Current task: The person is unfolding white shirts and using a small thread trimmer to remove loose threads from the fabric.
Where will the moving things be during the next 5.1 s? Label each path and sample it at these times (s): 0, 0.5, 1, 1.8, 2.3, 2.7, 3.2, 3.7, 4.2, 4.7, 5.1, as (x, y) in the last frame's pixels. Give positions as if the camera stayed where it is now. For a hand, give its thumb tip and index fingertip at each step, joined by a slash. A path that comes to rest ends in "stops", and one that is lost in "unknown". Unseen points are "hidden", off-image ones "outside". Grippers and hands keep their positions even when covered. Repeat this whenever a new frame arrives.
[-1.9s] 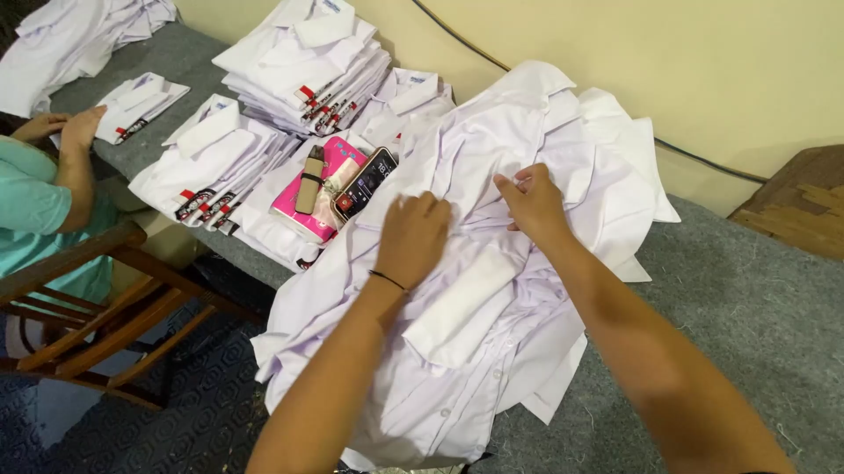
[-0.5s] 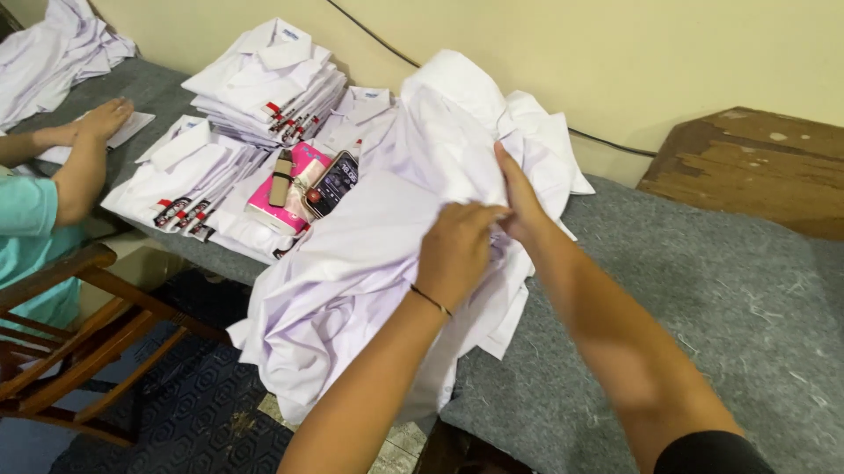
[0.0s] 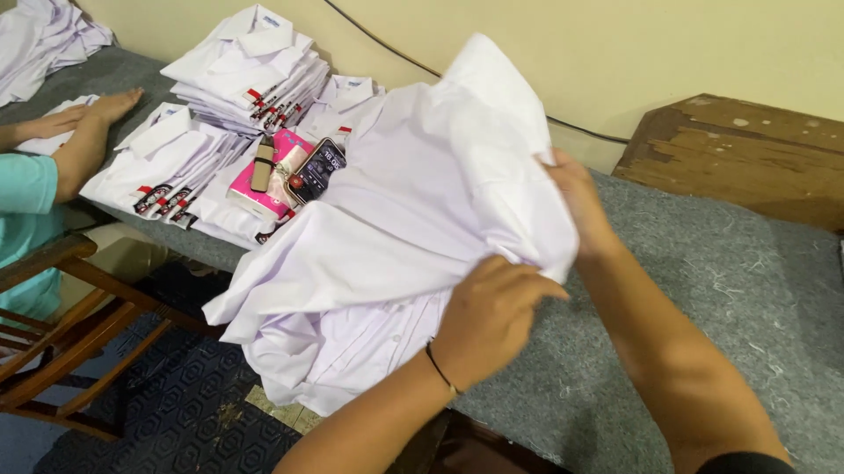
white collared shirt: (422, 211) (596, 271) outside outside outside outside (667, 454) outside (645, 437) (635, 435) (633, 439)
left hand: (529, 295)/(565, 293) (765, 441)/(786, 369) outside outside (702, 393)/(725, 362) (813, 449)/(810, 387) (611, 274)/(605, 260) outside (528, 245)/(510, 230) (561, 266)/(589, 237) (717, 408)/(713, 360)
right hand: (525, 159)/(519, 157) (589, 216)/(580, 202) (592, 279)/(577, 258) (613, 437)/(592, 405) outside outside outside outside outside outside (713, 392)/(709, 356)

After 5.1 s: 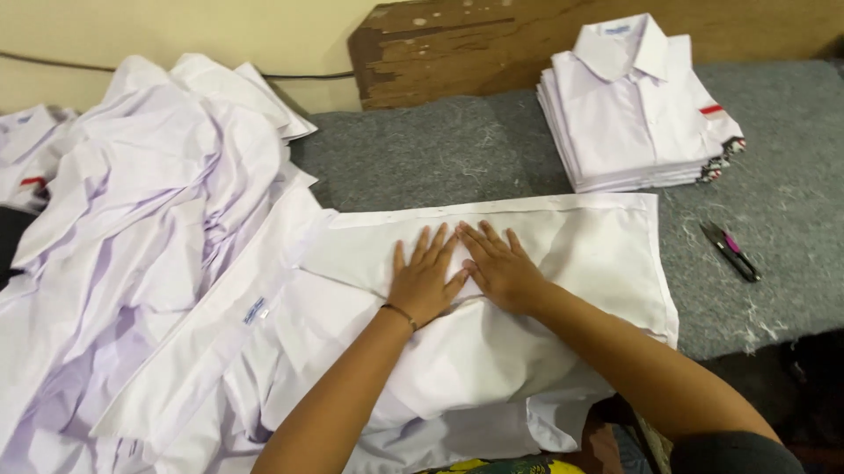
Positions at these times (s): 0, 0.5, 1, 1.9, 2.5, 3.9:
left hand: (467, 275)/(457, 238) (383, 265)/(364, 236) (416, 270)/(398, 234) (342, 291)/(325, 251) (403, 272)/(393, 236) unknown
right hand: (466, 263)/(458, 235) (613, 249)/(626, 218) (557, 262)/(551, 235) (681, 296)/(701, 305) (523, 266)/(517, 247) (624, 244)/(637, 218)

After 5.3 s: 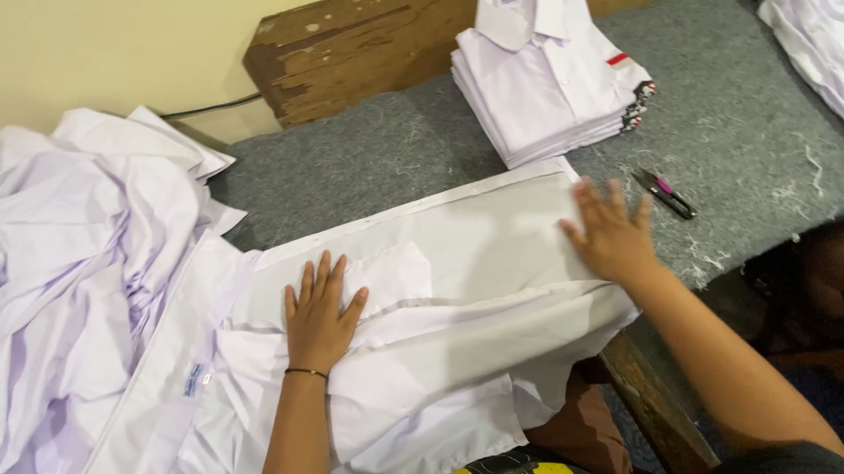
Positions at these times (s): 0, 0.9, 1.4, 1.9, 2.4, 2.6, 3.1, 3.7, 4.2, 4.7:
left hand: (365, 289)/(343, 260) (359, 250)/(345, 226) (284, 267)/(264, 248) (368, 247)/(359, 221) (306, 266)/(283, 247) (291, 275)/(266, 257) (290, 277)/(265, 256) stops
right hand: (561, 222)/(575, 189) (415, 231)/(415, 198) (532, 194)/(544, 167) (375, 251)/(364, 222) (509, 204)/(513, 173) (539, 197)/(544, 169) (373, 279)/(367, 237) (511, 224)/(516, 188) (562, 209)/(546, 138) (517, 220)/(504, 202)

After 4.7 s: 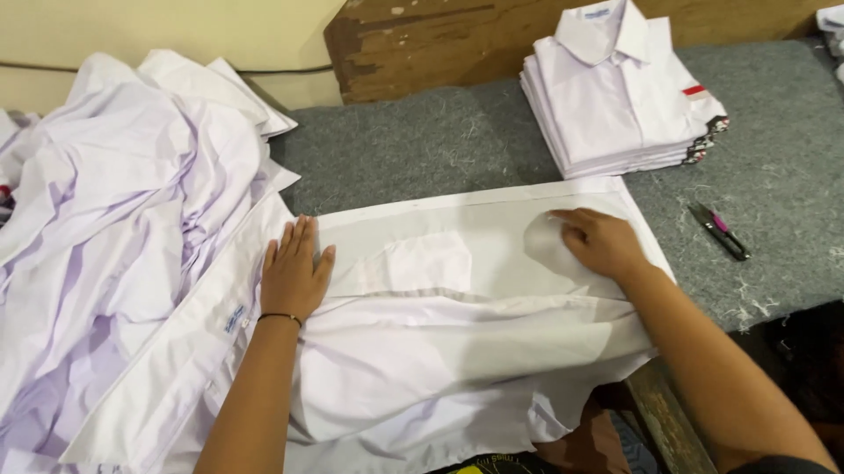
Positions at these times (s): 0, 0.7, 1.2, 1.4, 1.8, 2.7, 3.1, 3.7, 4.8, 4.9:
white collared shirt: (402, 329) (426, 324) (426, 315) (426, 309) (420, 301) (412, 297) (416, 298) stops
black and pink thread trimmer: (720, 232) (706, 218) (417, 199) (340, 193) (333, 200) (325, 194) stops
left hand: (334, 249)/(312, 222) (287, 229)/(308, 200) (289, 221)/(276, 185) (297, 201)/(302, 198) (303, 199)/(308, 199) (297, 193)/(302, 199) (301, 195)/(308, 201) (307, 197)/(307, 199) (308, 202)/(315, 204) (307, 202)/(315, 203)
right hand: (564, 232)/(553, 212) (702, 221)/(707, 215) (414, 177)/(417, 168) (348, 179)/(340, 187) (341, 194)/(334, 210) (330, 196)/(333, 213) stops

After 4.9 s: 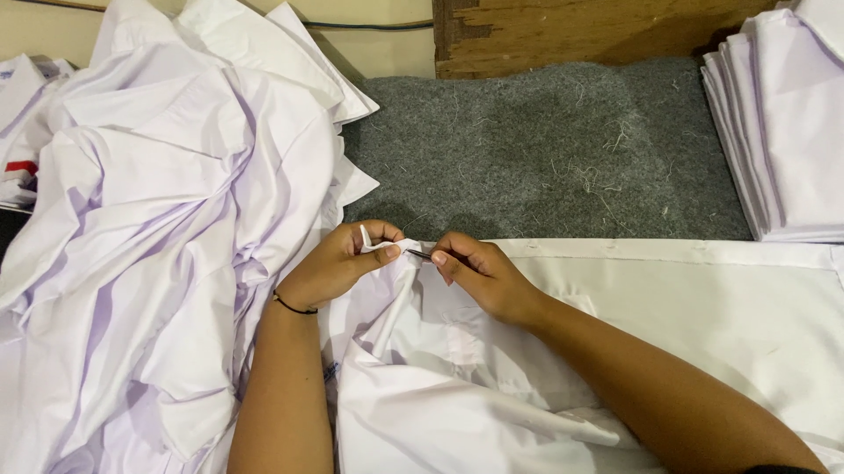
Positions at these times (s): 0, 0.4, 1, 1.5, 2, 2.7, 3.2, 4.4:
black and pink thread trimmer: (442, 259) (442, 258) (439, 258) (439, 261) (439, 259) (435, 262) (451, 275) (447, 266)
left hand: (397, 247)/(405, 245) (399, 247)/(405, 248) (402, 249)/(403, 248) (403, 248)/(404, 249) (400, 246)/(406, 245) (400, 248)/(403, 247) (408, 270)/(404, 253) (410, 263)/(401, 234)
right hand: (438, 251)/(442, 276) (438, 249)/(444, 274) (441, 248)/(449, 278) (445, 247)/(442, 274) (439, 250)/(441, 279) (441, 253)/(434, 273) (441, 247)/(434, 280) (435, 267)/(425, 250)

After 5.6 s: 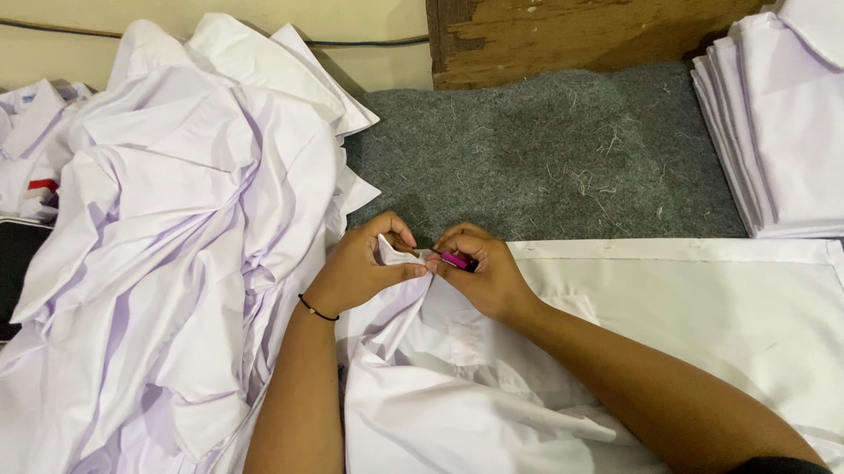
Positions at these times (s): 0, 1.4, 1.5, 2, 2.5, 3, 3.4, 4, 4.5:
black and pink thread trimmer: (452, 261) (445, 261) (447, 259) (451, 262) (448, 260) (470, 246) (456, 268) (444, 280) (437, 283)
right hand: (431, 263)/(435, 261) (433, 265)/(433, 263) (434, 263)/(434, 261) (430, 268)/(433, 259) (433, 263)/(432, 260) (448, 244)/(450, 245) (448, 272)/(448, 255) (439, 284)/(440, 272) (440, 286)/(439, 281)

